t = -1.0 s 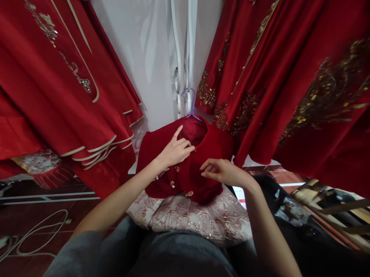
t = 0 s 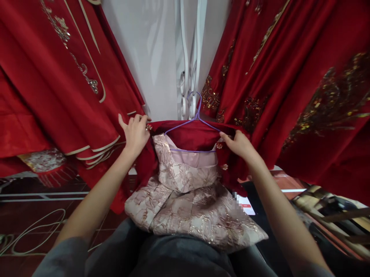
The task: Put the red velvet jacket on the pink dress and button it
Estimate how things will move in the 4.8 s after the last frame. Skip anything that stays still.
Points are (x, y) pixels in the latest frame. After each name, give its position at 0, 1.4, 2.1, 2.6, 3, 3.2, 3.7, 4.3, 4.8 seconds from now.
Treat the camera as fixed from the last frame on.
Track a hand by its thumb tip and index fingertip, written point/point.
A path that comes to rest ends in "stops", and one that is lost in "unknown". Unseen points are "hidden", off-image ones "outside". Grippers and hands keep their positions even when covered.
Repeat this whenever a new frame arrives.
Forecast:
red velvet jacket: (194, 138) (202, 161) stops
pink brocade dress: (188, 196) (192, 205) (193, 203) (192, 203) (193, 202) (193, 203) (194, 201) (190, 197) (189, 198)
left hand: (147, 127)/(151, 120) (181, 158)/(181, 160) (185, 165)/(184, 168) (181, 165)/(181, 167) (182, 165)/(181, 168) (182, 166)/(181, 168) (191, 169)/(190, 171) (163, 142)/(163, 143) (149, 146)/(149, 147)
right hand: (221, 133)/(228, 135) (231, 159)/(230, 161) (251, 153)/(252, 155) (254, 151)/(255, 152) (252, 150)/(252, 151) (251, 149)/(251, 149) (236, 135)/(236, 137) (227, 134)/(227, 133) (226, 134)/(227, 133)

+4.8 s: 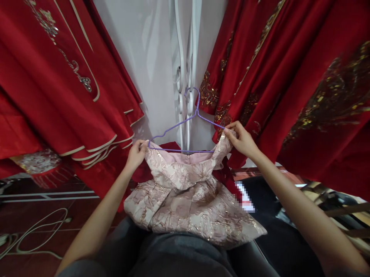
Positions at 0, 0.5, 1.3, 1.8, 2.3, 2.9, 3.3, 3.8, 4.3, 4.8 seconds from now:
red velvet jacket: (172, 147) (172, 147) (172, 147) (172, 147) (172, 147) (145, 169) (170, 136) (178, 135) (187, 136) (190, 139)
pink brocade dress: (188, 196) (188, 197) (190, 196) (189, 197) (190, 195) (190, 193) (188, 196) (189, 218) stops
left hand: (146, 144)/(147, 145) (145, 141)/(146, 141) (138, 143)/(140, 144) (152, 139)/(154, 137) (150, 130)/(153, 129) (156, 160)/(159, 153) (156, 116)/(153, 124) (148, 113)/(152, 119) (142, 108)/(151, 113) (129, 119)/(130, 125)
right hand: (225, 131)/(226, 130) (224, 131)/(226, 131) (224, 132)/(226, 131) (224, 131)/(225, 132) (224, 129)/(220, 132) (225, 123)/(219, 130) (219, 125)/(218, 128) (206, 135)/(206, 149) (223, 130)/(221, 123) (256, 132)/(255, 126)

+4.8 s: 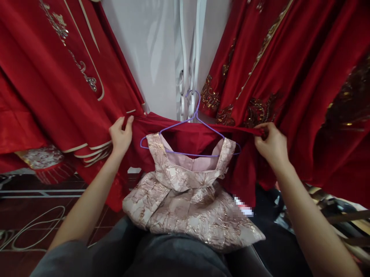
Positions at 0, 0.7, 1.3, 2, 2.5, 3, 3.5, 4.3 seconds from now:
red velvet jacket: (191, 141) (188, 143) (190, 151) (192, 147) (194, 148) (193, 149) (190, 154) (189, 159)
left hand: (131, 119)/(132, 125) (172, 153)/(172, 150) (184, 160)/(182, 159) (182, 153)/(174, 147) (175, 150)/(176, 144) (183, 157)/(183, 149) (185, 159)/(186, 156) (188, 159)/(188, 155)
right hand: (255, 136)/(254, 130) (203, 148)/(206, 152) (194, 162)/(200, 160) (198, 163)/(203, 158) (192, 164)/(196, 157) (189, 163)/(192, 155) (192, 159)/(191, 156) (193, 158)/(192, 156)

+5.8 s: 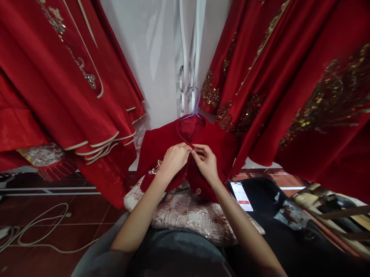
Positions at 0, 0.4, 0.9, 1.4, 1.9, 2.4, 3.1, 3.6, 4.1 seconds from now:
left hand: (189, 152)/(193, 152) (185, 158)/(188, 151) (194, 167)/(189, 159) (197, 177)/(193, 173) (176, 167)/(178, 168) (166, 162)/(162, 161) (169, 160)/(168, 159) (168, 163)/(167, 159) (167, 172)/(167, 168)
right hand: (194, 152)/(194, 147) (190, 168)/(193, 150) (198, 167)/(193, 148) (201, 164)/(198, 159) (183, 179)/(182, 174) (186, 173)/(189, 169) (172, 161)/(168, 159) (172, 160)/(168, 159) (186, 166)/(182, 167)

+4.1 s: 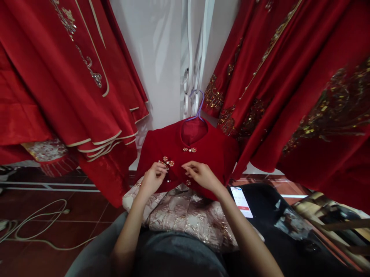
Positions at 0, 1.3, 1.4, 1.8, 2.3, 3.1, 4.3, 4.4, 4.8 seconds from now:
left hand: (166, 173)/(166, 169) (176, 180)/(177, 176) (176, 180)/(177, 175) (178, 178)/(177, 174) (165, 167)/(165, 163) (178, 181)/(175, 180) (173, 161)/(173, 161) (172, 161)/(173, 162) (186, 153)/(189, 148)
right hand: (186, 168)/(182, 168) (180, 176)/(178, 173) (181, 175)/(178, 172) (181, 174)/(178, 172) (186, 172)/(183, 168) (183, 183)/(182, 177) (197, 181)/(195, 180) stops

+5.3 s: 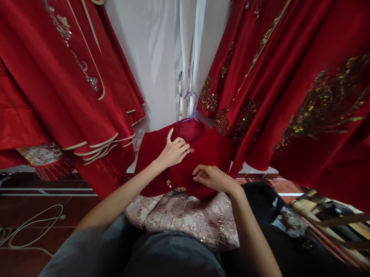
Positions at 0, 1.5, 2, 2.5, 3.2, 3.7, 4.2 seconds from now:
red velvet jacket: (188, 162) (188, 136) (142, 165) stops
pink brocade dress: (185, 214) (185, 214) (185, 195) (185, 199) (185, 197) (185, 197) (184, 194)
left hand: (187, 151)/(189, 151) (149, 130)/(150, 126) (159, 135)/(162, 133) (151, 154)/(149, 156) (174, 124)/(176, 130) (175, 123)/(175, 132) (177, 125)/(179, 132)
right hand: (195, 178)/(194, 177) (223, 129)/(227, 133) (227, 143)/(226, 142) (233, 165)/(231, 168) (242, 151)/(238, 150) (252, 152)/(249, 150) (229, 131)/(225, 130)

